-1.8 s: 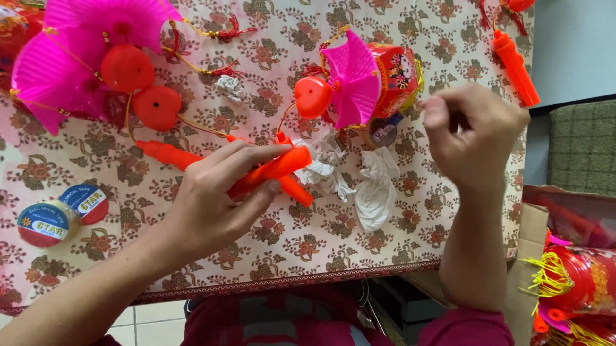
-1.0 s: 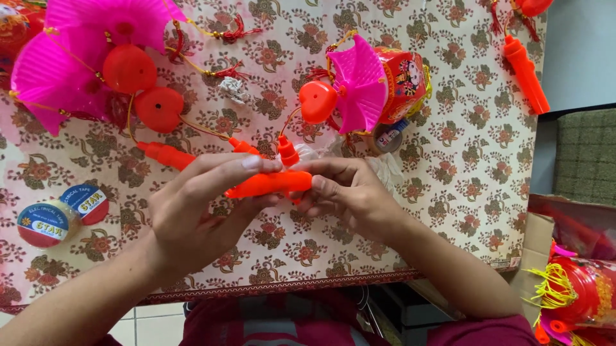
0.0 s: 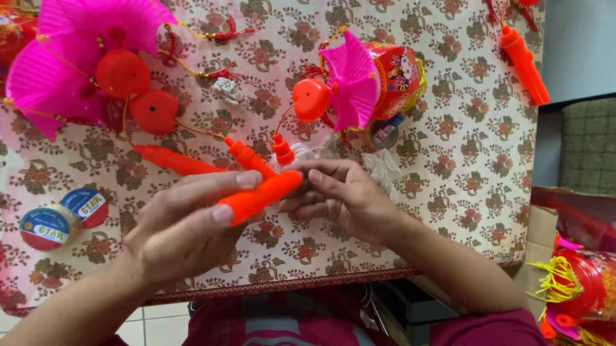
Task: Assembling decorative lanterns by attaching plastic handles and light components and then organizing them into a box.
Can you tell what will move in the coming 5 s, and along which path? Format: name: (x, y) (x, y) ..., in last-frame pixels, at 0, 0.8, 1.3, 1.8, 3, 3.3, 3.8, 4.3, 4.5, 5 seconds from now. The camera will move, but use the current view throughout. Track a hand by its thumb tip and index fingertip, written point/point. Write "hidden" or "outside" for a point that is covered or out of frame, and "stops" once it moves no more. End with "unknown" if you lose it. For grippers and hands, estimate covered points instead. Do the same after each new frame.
orange plastic handle tube: (258, 197) (230, 104) (200, 122) (262, 168) (270, 181) (271, 182) (278, 186) (270, 183) (278, 181) (277, 183)
left hand: (242, 210)/(222, 211) (196, 136)/(190, 83) (175, 136)/(221, 134) (259, 182)/(266, 149) (282, 190)/(264, 170) (285, 196)/(270, 169) (276, 183)/(273, 200) (278, 195)/(275, 147) (270, 181)/(270, 178) (269, 178)/(249, 205)
right hand: (309, 179)/(285, 170) (408, 127)/(412, 118) (403, 121)/(404, 114) (283, 162)/(278, 163) (313, 161)/(310, 160) (311, 162)/(309, 165) (301, 180)/(305, 183) (311, 169)/(317, 168) (313, 170)/(317, 171) (315, 177)/(317, 192)

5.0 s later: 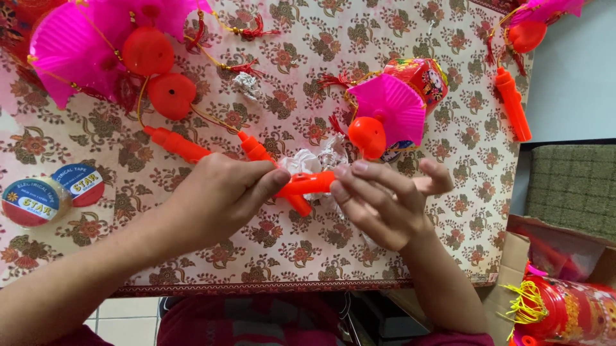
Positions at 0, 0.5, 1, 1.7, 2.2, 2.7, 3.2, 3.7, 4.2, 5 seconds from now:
red lantern with pink roof: (402, 97) (393, 98) (393, 99) (392, 102) (391, 99) (390, 102) (392, 103) (396, 103) (397, 96) (387, 97)
orange plastic handle tube: (294, 184) (285, 179) (289, 183) (291, 187) (286, 188) (287, 188) (290, 183) (287, 181) (289, 157) (280, 140)
left hand: (287, 178)/(261, 202) (289, 198)/(285, 173) (287, 187)/(276, 177) (293, 189)/(281, 176) (296, 189)/(280, 178) (296, 189)/(283, 179) (289, 187)/(282, 170) (290, 177)/(273, 179) (267, 160)/(281, 128) (266, 151)/(271, 141)
right hand: (331, 182)/(332, 196) (325, 191)/(333, 178) (324, 194)/(327, 176) (325, 197)/(330, 177) (324, 193)/(332, 180) (329, 202)/(336, 185) (328, 188)/(334, 186) (319, 187)/(327, 182) (419, 143)/(393, 141) (379, 124)/(402, 91)

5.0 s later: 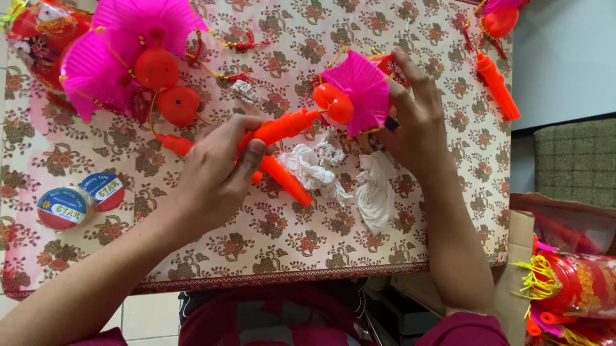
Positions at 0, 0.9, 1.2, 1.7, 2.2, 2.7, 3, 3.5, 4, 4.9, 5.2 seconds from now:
red lantern with pink roof: (371, 88) (249, 105) (270, 118) (311, 153) (311, 155) (301, 152) (314, 178) (312, 164) (311, 153) (315, 160) (293, 143)
orange plastic handle tube: (274, 131) (159, 78) (190, 89) (241, 129) (238, 127) (231, 119) (252, 126) (232, 145) (219, 129) (247, 116) (230, 112)
crumpled white tissue: (313, 168) (313, 168) (321, 146) (314, 201) (323, 194) (326, 189) (363, 173) (367, 169) (361, 161) (366, 154) (327, 167)
left hand: (262, 140)/(267, 133) (211, 115)/(210, 73) (245, 132)/(242, 95) (283, 174)/(263, 149) (287, 177)/(269, 154) (274, 166)/(260, 145) (287, 185)/(289, 133) (288, 200)/(284, 154) (281, 192)/(275, 144) (303, 194)/(283, 140) (291, 175)/(280, 135)
right hand: (368, 114)/(381, 80) (314, 186)/(311, 141) (320, 160)/(315, 156) (299, 205)/(310, 209) (321, 192)/(331, 192) (332, 192)/(333, 184) (355, 177)/(359, 163) (357, 181)/(340, 146) (323, 191)/(332, 128) (360, 168)/(392, 154) (332, 179)/(328, 185)

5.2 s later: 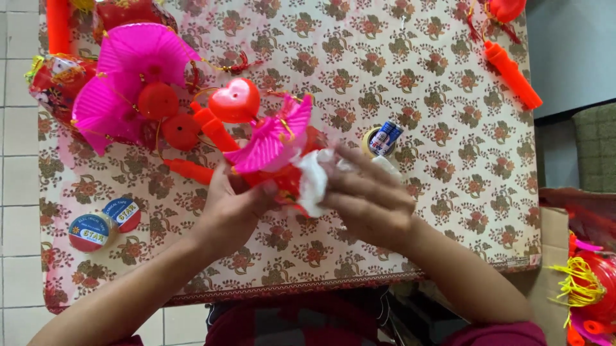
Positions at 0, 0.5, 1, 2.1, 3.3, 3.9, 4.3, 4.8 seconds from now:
red lantern with pink roof: (282, 159) (288, 163) (295, 167) (287, 165) (316, 204) (317, 214) (327, 223) (332, 220)
orange plastic handle tube: (218, 135) (226, 135) (223, 130) (237, 127) (245, 177) (277, 291) (292, 293) (293, 293)
crumpled white tissue: (316, 180) (339, 170) (345, 143) (345, 181) (339, 146) (348, 184) (339, 165) (341, 167)
left hand: (279, 190)/(271, 151) (281, 194)/(281, 149) (274, 196)/(267, 151) (265, 186)/(278, 149) (281, 211)/(286, 152) (313, 250)/(318, 253) (316, 251)/(329, 257) (325, 250)/(327, 240)
right hand: (323, 190)/(316, 199) (342, 181)/(340, 187) (342, 162)/(347, 156) (343, 199)/(344, 203) (341, 168)/(347, 167) (356, 201)/(360, 194) (344, 186)/(351, 168) (349, 183)/(350, 169)

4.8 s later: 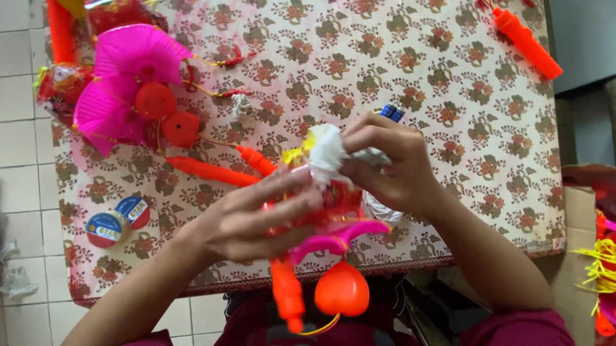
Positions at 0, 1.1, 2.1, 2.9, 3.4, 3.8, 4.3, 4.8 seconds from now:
red lantern with pink roof: (322, 207) (278, 162) (270, 160) (259, 141) (484, 143) outside outside outside
orange plastic handle tube: (284, 281) (230, 146) (207, 126) (182, 110) (435, 78) outside outside outside
crumpled white tissue: (327, 152) (338, 166) (322, 191) (301, 132) stops
left hand: (318, 237)/(316, 227) (249, 156)/(290, 142) (241, 155)/(270, 139) (206, 148)/(247, 139) (429, 118)/(432, 81) outside outside outside
right hand: (336, 168)/(336, 154) (324, 172)/(337, 171) (318, 198)/(330, 208) (343, 175)/(340, 105) (538, 209)/(597, 144) outside outside outside

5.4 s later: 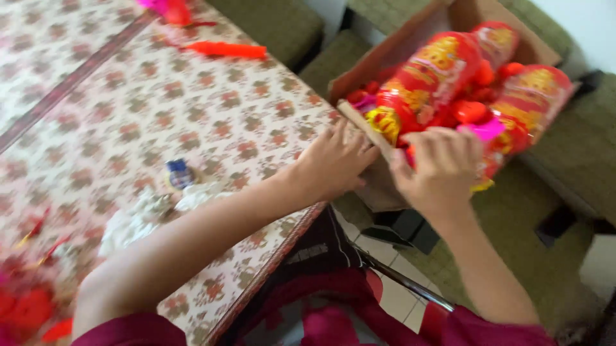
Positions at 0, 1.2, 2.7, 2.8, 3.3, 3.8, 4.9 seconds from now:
red lantern with pink roof: (154, 5) outside (8, 256) (37, 259) (64, 220) (82, 181) (63, 167)
left hand: (362, 189)/(383, 145) (258, 79)/(260, 78) (30, 277)/(22, 242) (52, 279)/(19, 242) outside (35, 194)/(44, 193) (109, 229)/(105, 216)
right hand: (398, 151)/(408, 137) (283, 111)/(285, 97) (103, 255)/(73, 259) (108, 254)/(61, 241) (100, 190)/(79, 164) (89, 163)/(88, 130) (128, 226)/(118, 200)

